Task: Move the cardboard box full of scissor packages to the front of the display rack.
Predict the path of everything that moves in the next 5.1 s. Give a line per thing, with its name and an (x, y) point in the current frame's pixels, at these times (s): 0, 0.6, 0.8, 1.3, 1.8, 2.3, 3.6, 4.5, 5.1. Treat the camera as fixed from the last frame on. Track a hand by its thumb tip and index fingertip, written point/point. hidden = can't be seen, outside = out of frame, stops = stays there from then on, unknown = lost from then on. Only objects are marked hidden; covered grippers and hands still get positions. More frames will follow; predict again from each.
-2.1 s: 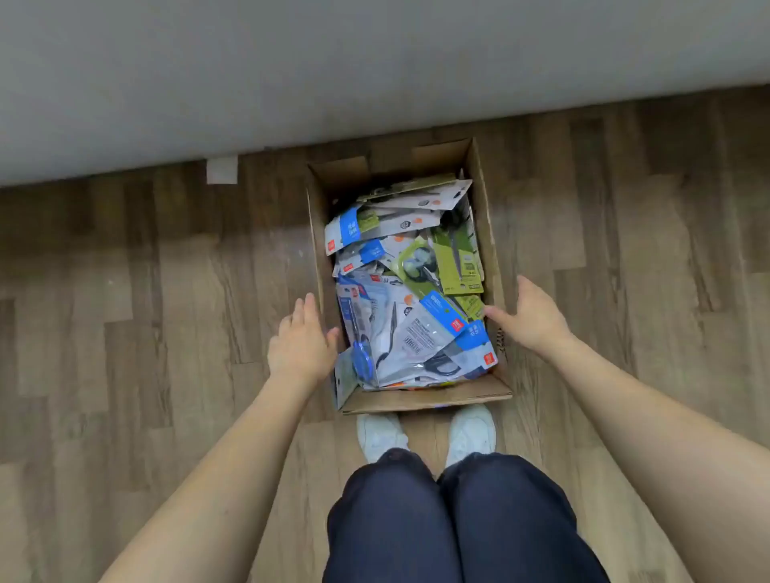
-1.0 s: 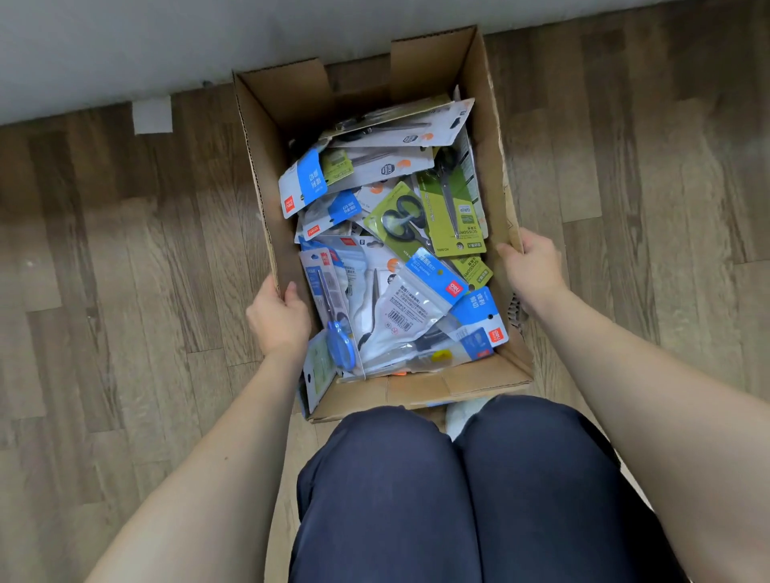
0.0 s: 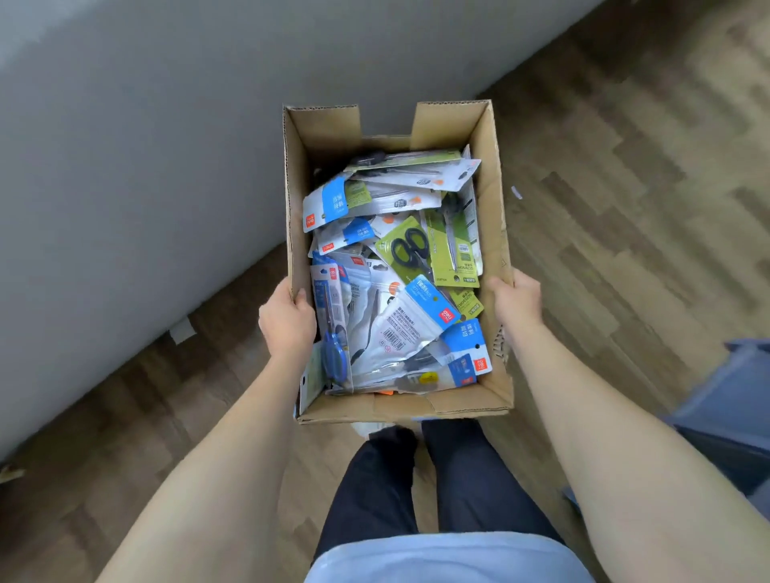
open cardboard box of scissor packages: (397, 264) (689, 203) (757, 201) outside outside outside outside outside outside
left hand: (296, 290)/(301, 284) (577, 163)/(578, 171) (651, 145)/(650, 154) outside outside outside outside outside outside
right hand: (492, 280)/(481, 278) outside/(757, 263) outside outside outside outside outside outside outside

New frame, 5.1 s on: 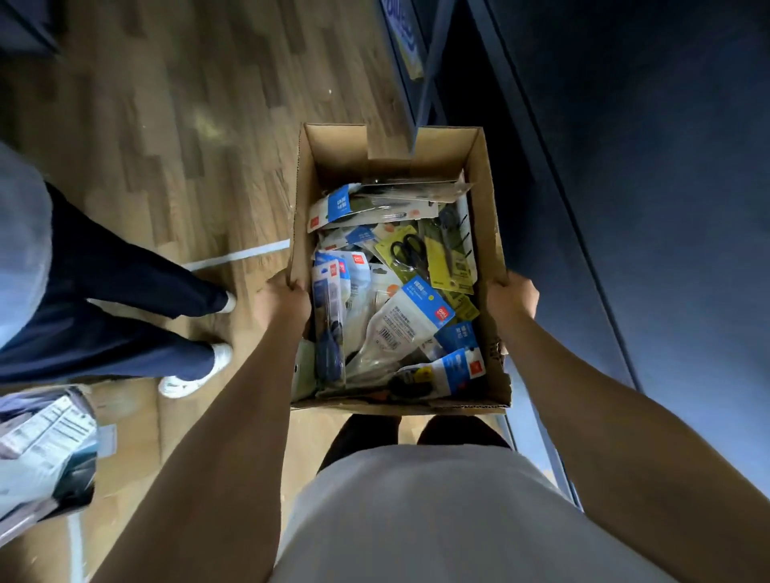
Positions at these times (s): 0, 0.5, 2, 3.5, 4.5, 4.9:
open cardboard box of scissor packages: (397, 270) (346, 123) outside outside outside outside
left hand: (294, 279)/(288, 277) (257, 173)/(258, 179) outside outside (33, 155)/(39, 158) (37, 169)/(42, 170)
right hand: (500, 284)/(492, 284) (447, 152)/(440, 158) outside outside (22, 80)/(25, 81) (29, 96)/(32, 99)

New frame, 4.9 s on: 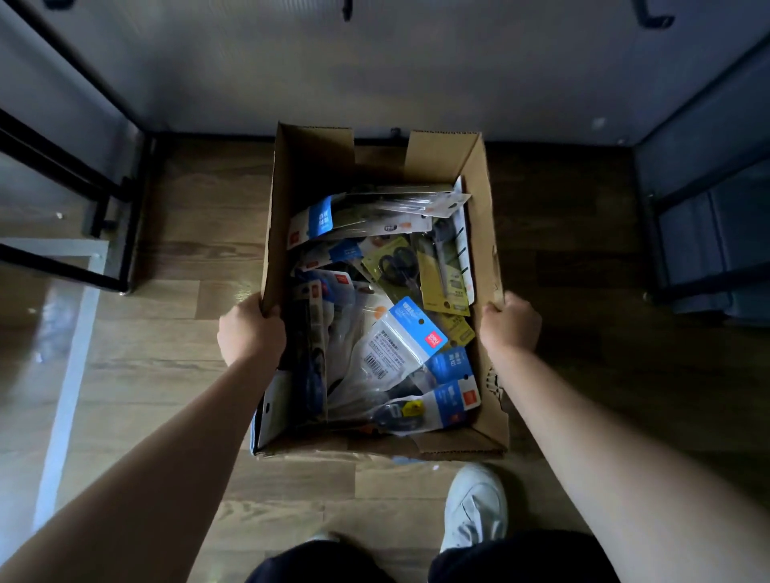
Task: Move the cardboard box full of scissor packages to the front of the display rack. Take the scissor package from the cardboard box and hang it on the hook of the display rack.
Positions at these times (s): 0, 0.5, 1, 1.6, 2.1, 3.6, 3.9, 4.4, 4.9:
red-handled scissors in blue-topped pack: (389, 351) (389, 351) (389, 351) (377, 365) hidden hidden hidden hidden hidden
black-handled scissors in blue-topped pack with yellow sticker: (415, 412) (415, 412) (415, 412) (411, 386) (434, 451) hidden hidden hidden hidden
left hand: (267, 308)/(269, 312) (296, 297)/(285, 272) (425, 360)/(404, 304) (353, 353)/(358, 321) (347, 358)/(351, 324) unknown
right hand: (491, 299)/(493, 297) (457, 301)/(484, 251) (455, 374)/(461, 346) (432, 402)/(425, 403) (487, 413)/(426, 358) unknown

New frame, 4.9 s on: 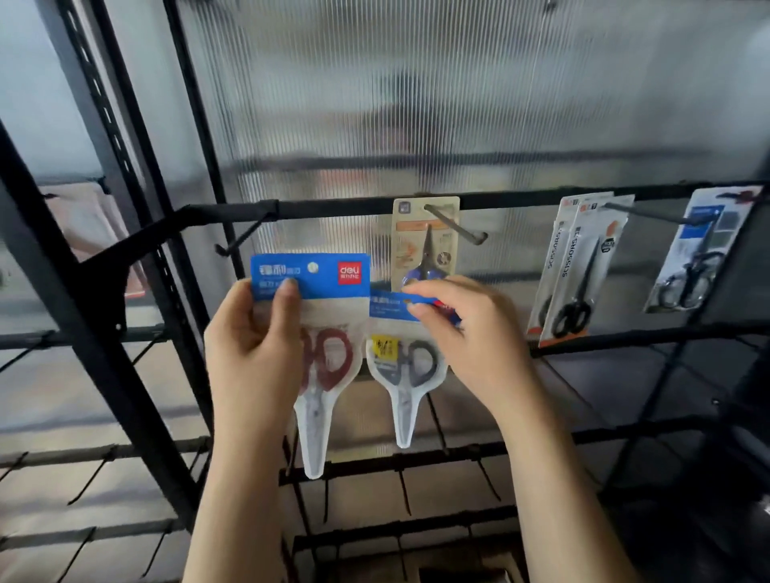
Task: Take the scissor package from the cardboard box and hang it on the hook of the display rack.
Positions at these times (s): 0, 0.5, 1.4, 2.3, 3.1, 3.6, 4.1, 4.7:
red-handled scissors in blue-topped pack: (315, 355) (222, 336) (268, 289) (185, 229) stops
black-handled scissors in blue-topped pack with yellow sticker: (407, 361) (338, 356) (348, 324) (276, 325) (236, 328) (251, 328) (267, 287) (267, 289)
left hand: (287, 277)/(301, 294) (184, 260)/(199, 271) (246, 230)/(250, 240) (182, 293)/(183, 285) (193, 328)/(188, 314) (215, 336)/(206, 330) (260, 383)/(258, 344) (379, 413)/(379, 377)
right hand: (419, 302)/(407, 281) (351, 285)/(339, 264) (355, 259)/(346, 244) (293, 244)/(279, 230) (231, 236)/(215, 223) (255, 244)/(236, 231) (271, 223)/(263, 217) (390, 315)/(395, 292)

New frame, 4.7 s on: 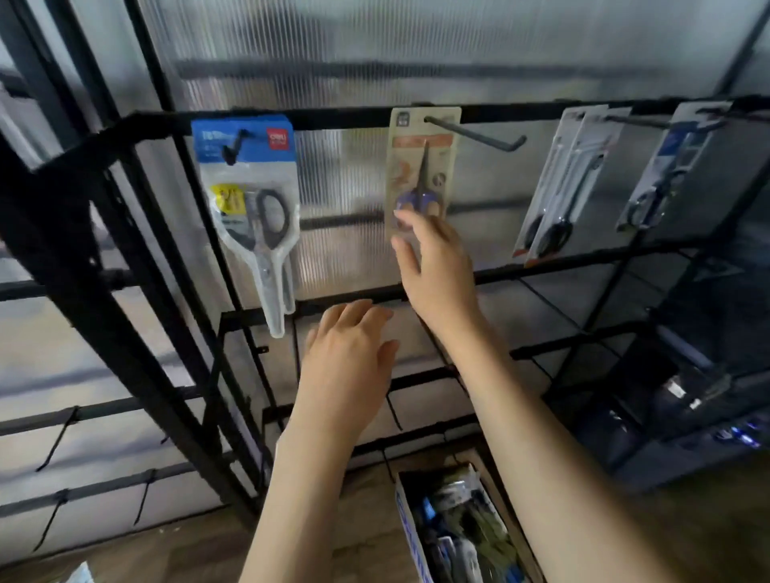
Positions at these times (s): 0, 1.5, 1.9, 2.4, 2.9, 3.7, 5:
dark-handled scissors in blue-and-white deli pack: hidden (463, 563) (463, 563) (462, 567) (459, 565) (518, 502) (621, 377)
gray-handled scissors in blue-and-white deli pack: hidden outside outside outside outside (534, 527) (569, 361)
left hand: (393, 338)/(389, 303) (457, 572)/(465, 550) (459, 557)/(463, 532) (461, 563)/(454, 540) (447, 539)/(445, 538) (491, 497)/(494, 485) (510, 349)/(519, 345)
right hand: (397, 237)/(398, 212) outside outside/(514, 563) outside/(520, 564) (522, 580)/(521, 578) (554, 524)/(555, 530) (585, 332)/(607, 351)

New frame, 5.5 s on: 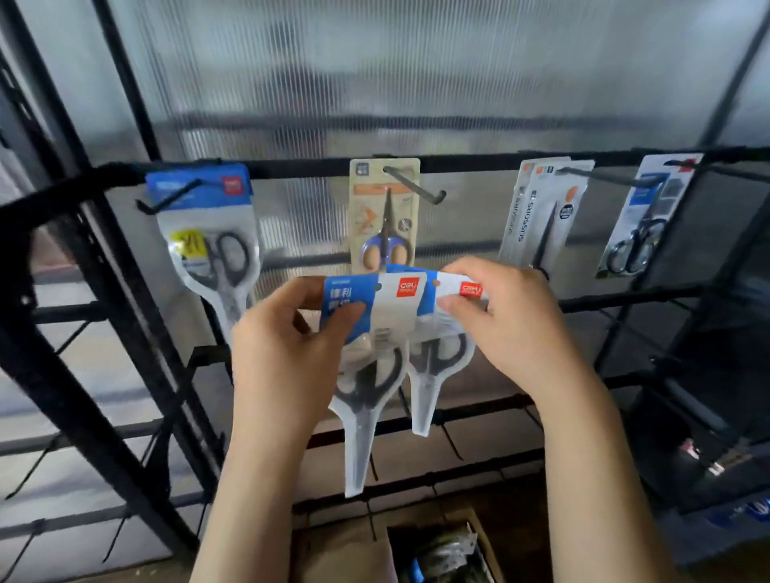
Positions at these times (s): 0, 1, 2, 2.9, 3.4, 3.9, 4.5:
dark-handled scissors in blue-and-white deli pack: (367, 367) (50, 278) (131, 250) (20, 210) (20, 210) (20, 210) hidden
gray-handled scissors in blue-and-white deli pack: (436, 343) (277, 306) (281, 296) (168, 287) (186, 302) (212, 267) hidden
left hand: (355, 300)/(355, 286) (111, 206)/(130, 211) (168, 186)/(178, 193) (159, 321)/(182, 299) (187, 328)/(187, 306) (233, 360)/(230, 319) (488, 552)/(490, 511)
right hand: (445, 294)/(434, 282) (278, 246)/(270, 241) (286, 244)/(275, 235) (150, 205)/(140, 189) (167, 211)/(162, 181) (224, 225)/(241, 179) (489, 488)/(504, 467)

